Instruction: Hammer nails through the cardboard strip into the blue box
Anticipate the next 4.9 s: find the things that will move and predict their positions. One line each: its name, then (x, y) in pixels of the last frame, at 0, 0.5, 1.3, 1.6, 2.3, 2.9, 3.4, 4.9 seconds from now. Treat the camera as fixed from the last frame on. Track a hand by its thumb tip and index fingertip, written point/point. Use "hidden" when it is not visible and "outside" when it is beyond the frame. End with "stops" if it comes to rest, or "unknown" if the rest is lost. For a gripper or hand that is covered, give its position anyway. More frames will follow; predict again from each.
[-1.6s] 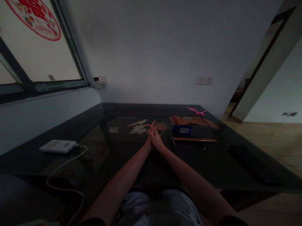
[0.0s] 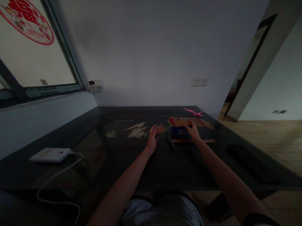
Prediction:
blue plastic box: (180, 132) (165, 131) (153, 142) (156, 146) (158, 149) stops
long cardboard strip with red print: (190, 122) (173, 120) (164, 130) (167, 135) stops
bunch of metal nails: (184, 119) (167, 119) (155, 127) (159, 130) stops
left hand: (155, 130)/(156, 126) (152, 128)/(152, 126) (144, 128)/(144, 127) (146, 130)/(147, 128) (155, 133)/(155, 127) (154, 132)/(151, 136) (155, 133)/(152, 135) (127, 133)/(126, 136)
right hand: (185, 123)/(189, 120) (170, 123)/(173, 119) (160, 137)/(162, 128) (164, 144)/(166, 131) (167, 130)/(164, 129) (163, 132)/(163, 132) (163, 129)/(162, 131) (159, 131)/(160, 133)

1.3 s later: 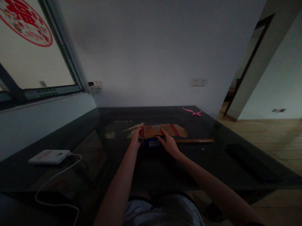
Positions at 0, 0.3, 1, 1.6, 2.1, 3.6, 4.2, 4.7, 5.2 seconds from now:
blue plastic box: (152, 142) (155, 147) (157, 150) stops
long cardboard strip with red print: (162, 131) (166, 135) stops
bunch of metal nails: (153, 127) (158, 130) (160, 131) (158, 131) (158, 131) (158, 131) (120, 157) (116, 144) (119, 142)
left hand: (142, 128)/(143, 127) (145, 130)/(146, 128) (154, 133)/(154, 127) (153, 133)/(150, 137) (154, 133)/(151, 136) (126, 134)/(125, 137) (116, 139)/(116, 139) stops
right hand: (158, 137)/(161, 128) (163, 144)/(165, 132) (166, 131)/(163, 129) (162, 132)/(162, 132) (161, 130)/(161, 131) (158, 131)/(158, 133) (120, 161)/(121, 159) (117, 145)/(118, 145) (120, 141)/(121, 141)

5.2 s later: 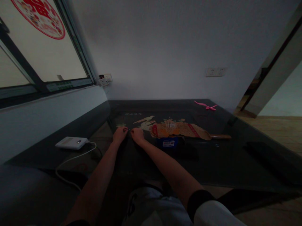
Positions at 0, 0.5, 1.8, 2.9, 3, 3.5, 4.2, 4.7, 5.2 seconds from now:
bunch of metal nails: (131, 133) (130, 139) (131, 134) stops
left hand: (127, 130)/(128, 129) (129, 130)/(130, 128) (168, 127)/(168, 127) (168, 127)/(168, 126) (168, 126)/(168, 126) (164, 121)/(162, 121) (123, 132)/(121, 133) (123, 135)/(124, 135) (126, 132)/(126, 131)
right hand: (132, 132)/(132, 133) (132, 141)/(130, 140) (172, 126)/(169, 125) (169, 123)/(168, 124) (169, 123)/(168, 124) (170, 124)/(166, 121) (173, 124)/(169, 123) (174, 124)/(170, 123) (198, 122)/(195, 120)

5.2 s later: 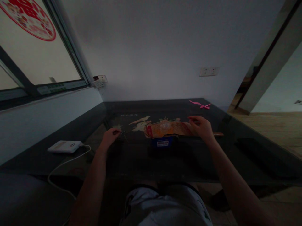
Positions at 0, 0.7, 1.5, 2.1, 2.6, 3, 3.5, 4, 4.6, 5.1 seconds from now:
long cardboard strip with red print: (171, 129) (173, 123) (169, 122) (173, 117) (176, 111) (175, 111) (176, 109) (176, 109) (174, 112) (177, 109)
short plain brown cardboard piece: hidden (163, 132) (163, 132) (163, 129) (160, 125) (159, 124) (159, 123) (159, 128) (163, 133) (164, 123)
left hand: (120, 134)/(121, 133) (153, 133)/(152, 122) (150, 124)/(148, 116) (153, 128)/(151, 122) (146, 118)/(144, 116) (144, 119)/(142, 117) (143, 118)/(141, 116) (143, 121)/(142, 117) (154, 140)/(156, 128) (153, 129)/(157, 124)
right hand: (190, 121)/(187, 119) (190, 121)/(190, 117) (185, 123)/(185, 118) (190, 123)/(191, 118) (192, 121)/(193, 116) (192, 121)/(194, 116) (193, 120)/(194, 115) (193, 120)/(194, 115) (191, 121)/(193, 116) (193, 120)/(195, 115)

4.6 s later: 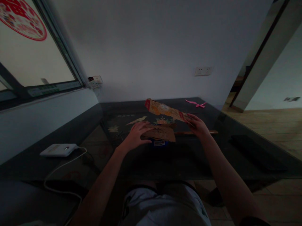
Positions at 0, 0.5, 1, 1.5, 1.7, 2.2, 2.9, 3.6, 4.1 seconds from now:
long cardboard strip with red print: (169, 111) (172, 108) (172, 108) (171, 110) (168, 111) (163, 118) (156, 127) (157, 128) (159, 130)
short plain brown cardboard piece: (159, 132) (160, 123) (162, 128) (163, 129) (163, 129) (160, 132) hidden hidden hidden
left hand: (151, 140)/(153, 128) (149, 129)/(153, 124) (158, 135)/(159, 130) (162, 137)/(159, 124) (161, 138)/(159, 124) (139, 120)/(142, 120) (136, 126)/(134, 120) (145, 125)/(145, 119) (158, 133)/(156, 125)
right hand: (186, 120)/(188, 115) (189, 119)/(190, 114) (189, 119)/(190, 114) (188, 119)/(190, 114) (186, 120)/(188, 115) (182, 121)/(182, 116) (174, 125)/(172, 119) (170, 124)/(167, 120) (165, 131)/(160, 126)

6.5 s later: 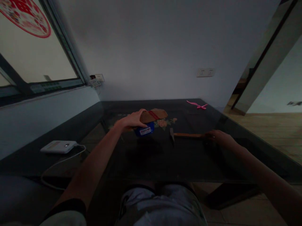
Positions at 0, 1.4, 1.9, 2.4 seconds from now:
blue plastic box: (144, 130) (111, 123) (115, 123) (115, 123)
long cardboard strip with red print: (144, 117) (108, 116) stops
hammer with wooden handle: (190, 136) (141, 127) (135, 124) (135, 125)
left hand: (146, 127)/(147, 114) (128, 111)/(129, 110) (159, 120)/(162, 117) (151, 121)/(153, 120)
right hand: (210, 137)/(205, 136) (144, 139)/(143, 138) (143, 117)/(138, 117) unknown

